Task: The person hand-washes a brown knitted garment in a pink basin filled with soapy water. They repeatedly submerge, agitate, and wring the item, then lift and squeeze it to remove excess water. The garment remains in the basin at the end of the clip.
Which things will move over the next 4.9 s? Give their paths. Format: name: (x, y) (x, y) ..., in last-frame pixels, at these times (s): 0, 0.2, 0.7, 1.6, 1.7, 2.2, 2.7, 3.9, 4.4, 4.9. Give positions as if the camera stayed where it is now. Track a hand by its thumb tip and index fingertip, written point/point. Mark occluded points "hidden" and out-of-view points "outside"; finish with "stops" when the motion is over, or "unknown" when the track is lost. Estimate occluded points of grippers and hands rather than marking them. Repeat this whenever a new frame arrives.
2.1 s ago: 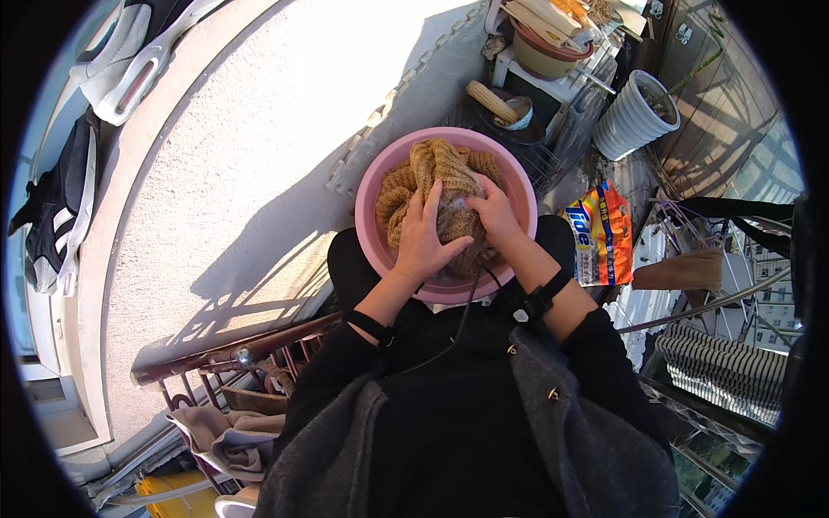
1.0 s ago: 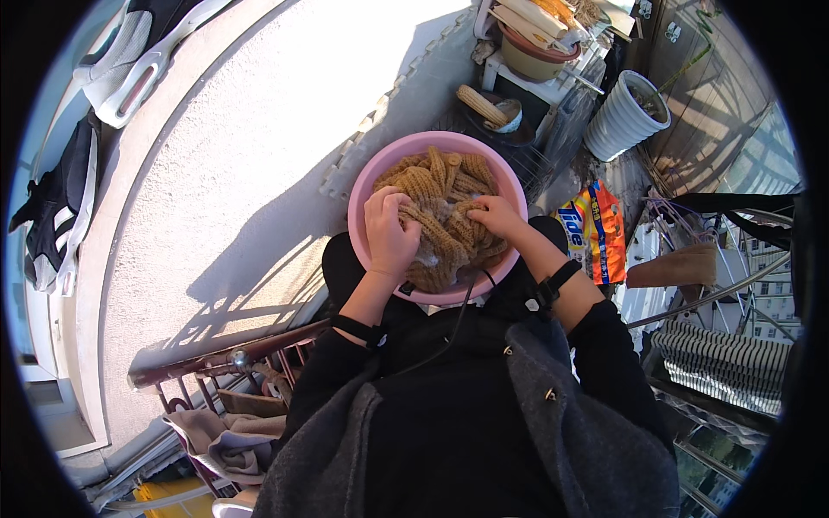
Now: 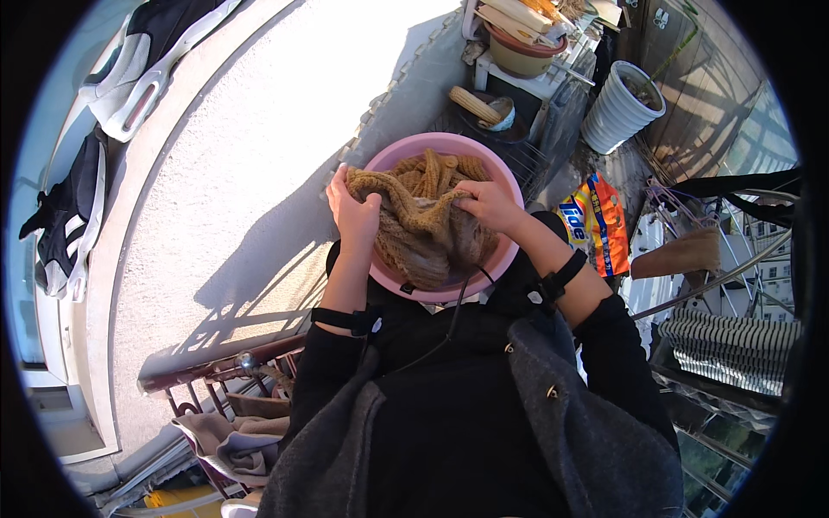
left hand: (369, 192)/(346, 168) (418, 210)/(407, 183) (391, 210)/(395, 196) (446, 205)/(427, 168) (443, 200)/(430, 176) (440, 197)/(423, 188) (424, 187)/(421, 197) (418, 193)/(402, 179) (398, 186)/(391, 166) (437, 184)/(424, 175)
right hand: (457, 205)/(451, 201) (430, 194)/(423, 188) (448, 221)/(438, 202) (437, 162)/(431, 158) (435, 171)/(430, 170) (439, 174)/(428, 180) (430, 191)/(425, 195) (425, 192)/(423, 166) (432, 179)/(424, 169) (434, 181)/(426, 176)

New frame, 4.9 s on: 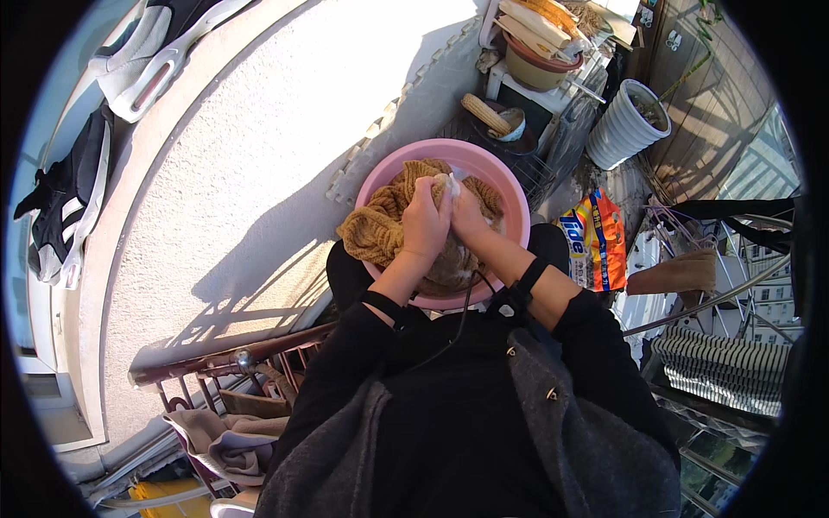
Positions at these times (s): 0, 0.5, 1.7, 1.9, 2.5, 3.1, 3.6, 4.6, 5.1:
left hand: (447, 191)/(435, 181) (421, 191)/(418, 198) (452, 213)/(454, 202) (443, 226)/(445, 199) (401, 194)/(411, 189) (413, 194)/(418, 207) (445, 208)/(452, 210) (431, 189)/(422, 157) (460, 217)/(451, 207)
right hand: (443, 188)/(435, 182) (433, 217)/(431, 210) (453, 200)/(450, 192) (454, 204)/(436, 194) (460, 193)/(443, 177) (432, 244)/(434, 231) (501, 180)/(505, 172) (448, 188)/(443, 167) (459, 174)/(452, 163)

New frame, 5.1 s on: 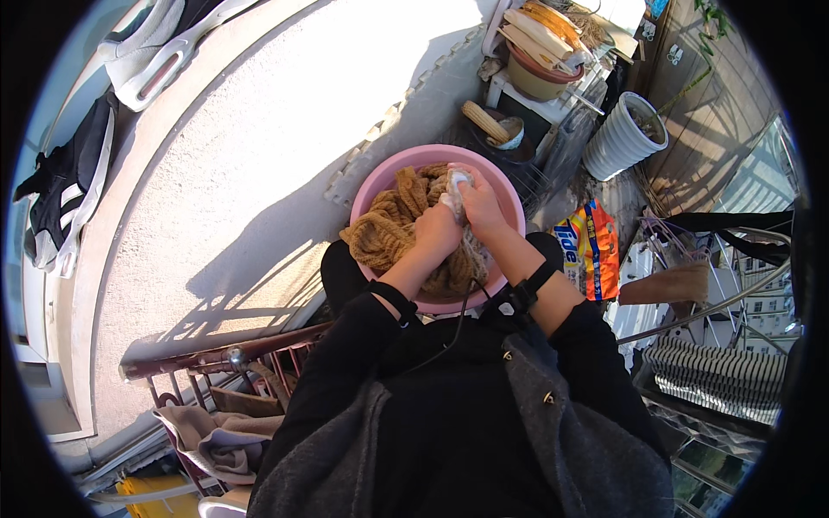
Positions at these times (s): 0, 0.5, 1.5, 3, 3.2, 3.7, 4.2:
brown knitted garment: (422, 232) (422, 233) (428, 237) (435, 226) (438, 226) (429, 231) (431, 228)
left hand: (456, 222)/(447, 213) (458, 237)/(456, 217) (434, 185)/(431, 163) (448, 211)/(439, 188) (431, 202)/(425, 194) (411, 164)/(405, 165) (450, 219)/(440, 188)
right hand: (457, 180)/(451, 169) (464, 180)/(457, 195) (429, 211)/(426, 178) (482, 170)/(461, 169) (490, 174)/(481, 163) (453, 213)/(446, 178) (470, 177)/(464, 166)

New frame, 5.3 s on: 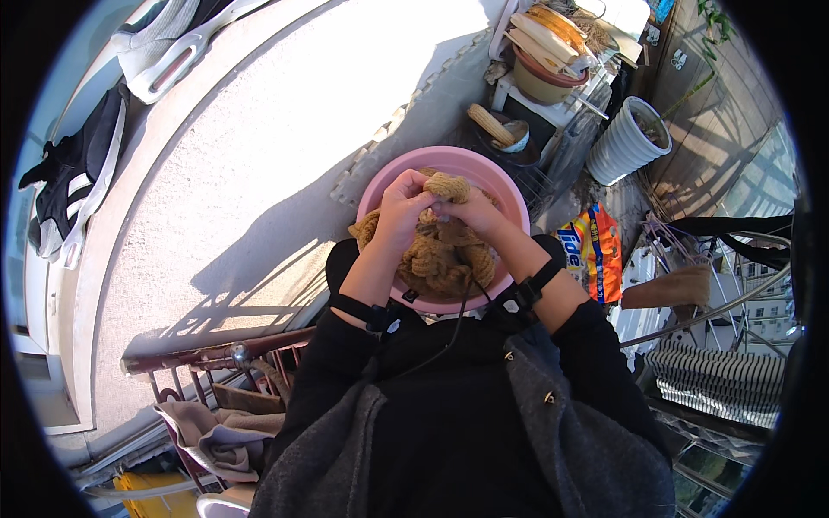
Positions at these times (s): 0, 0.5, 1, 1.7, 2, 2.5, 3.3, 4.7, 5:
left hand: (436, 191)/(432, 182) (443, 211)/(459, 188) (438, 214)/(433, 214) (443, 206)/(442, 192) (435, 182)/(436, 179) (440, 212)/(438, 195) (414, 179)/(419, 160) (415, 236)/(405, 199) (429, 256)/(422, 208)
right hand: (435, 211)/(429, 186) (438, 218)/(438, 210) (442, 222)/(450, 224) (488, 177)/(482, 161) (480, 186)/(483, 152) (484, 172)/(480, 160) (427, 212)/(422, 184) (465, 241)/(456, 195) (471, 245)/(461, 206)

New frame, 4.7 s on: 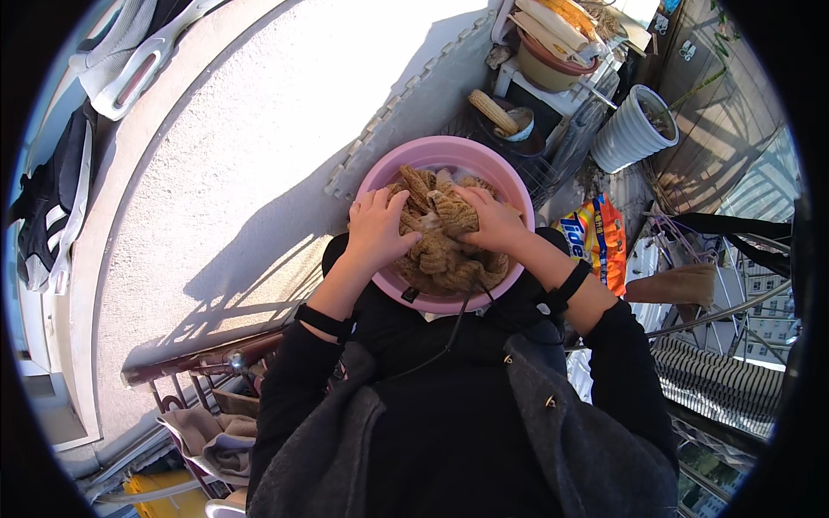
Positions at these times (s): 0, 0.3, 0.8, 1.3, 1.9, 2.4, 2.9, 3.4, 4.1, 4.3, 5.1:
left hand: (414, 233)/(403, 194) (429, 252)/(421, 201) (426, 230)/(427, 199) (426, 217)/(425, 213) (419, 220)/(417, 218) (423, 235)/(416, 194) (442, 238)/(434, 200) (430, 226)/(425, 221) (432, 226)/(427, 195) (449, 236)/(453, 205) (466, 220)/(457, 224)
right hand: (467, 236)/(457, 189) (473, 239)/(462, 198) (465, 223)/(458, 205) (464, 225)/(465, 221) (467, 244)/(457, 204) (469, 236)/(443, 199) (463, 228)/(453, 208) (461, 221)/(452, 201) (482, 226)/(464, 198) (477, 230)/(461, 204) (470, 277)/(446, 253)

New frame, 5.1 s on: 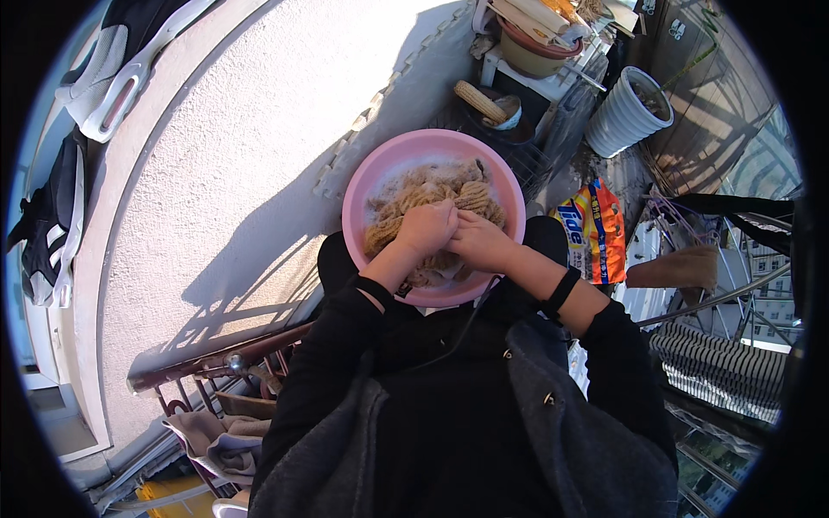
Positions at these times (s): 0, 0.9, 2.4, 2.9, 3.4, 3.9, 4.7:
left hand: (456, 213)/(447, 217) (431, 263)/(433, 209) (441, 229)/(440, 214) (423, 226)/(428, 209) (411, 224)/(410, 208) (425, 224)/(422, 212) (437, 217)/(420, 194)
right hand: (464, 269)/(438, 246) (476, 255)/(454, 208) (439, 226)/(417, 224) (467, 223)/(468, 182) (472, 215)/(470, 194) (447, 184)/(448, 158) (460, 214)/(431, 177)

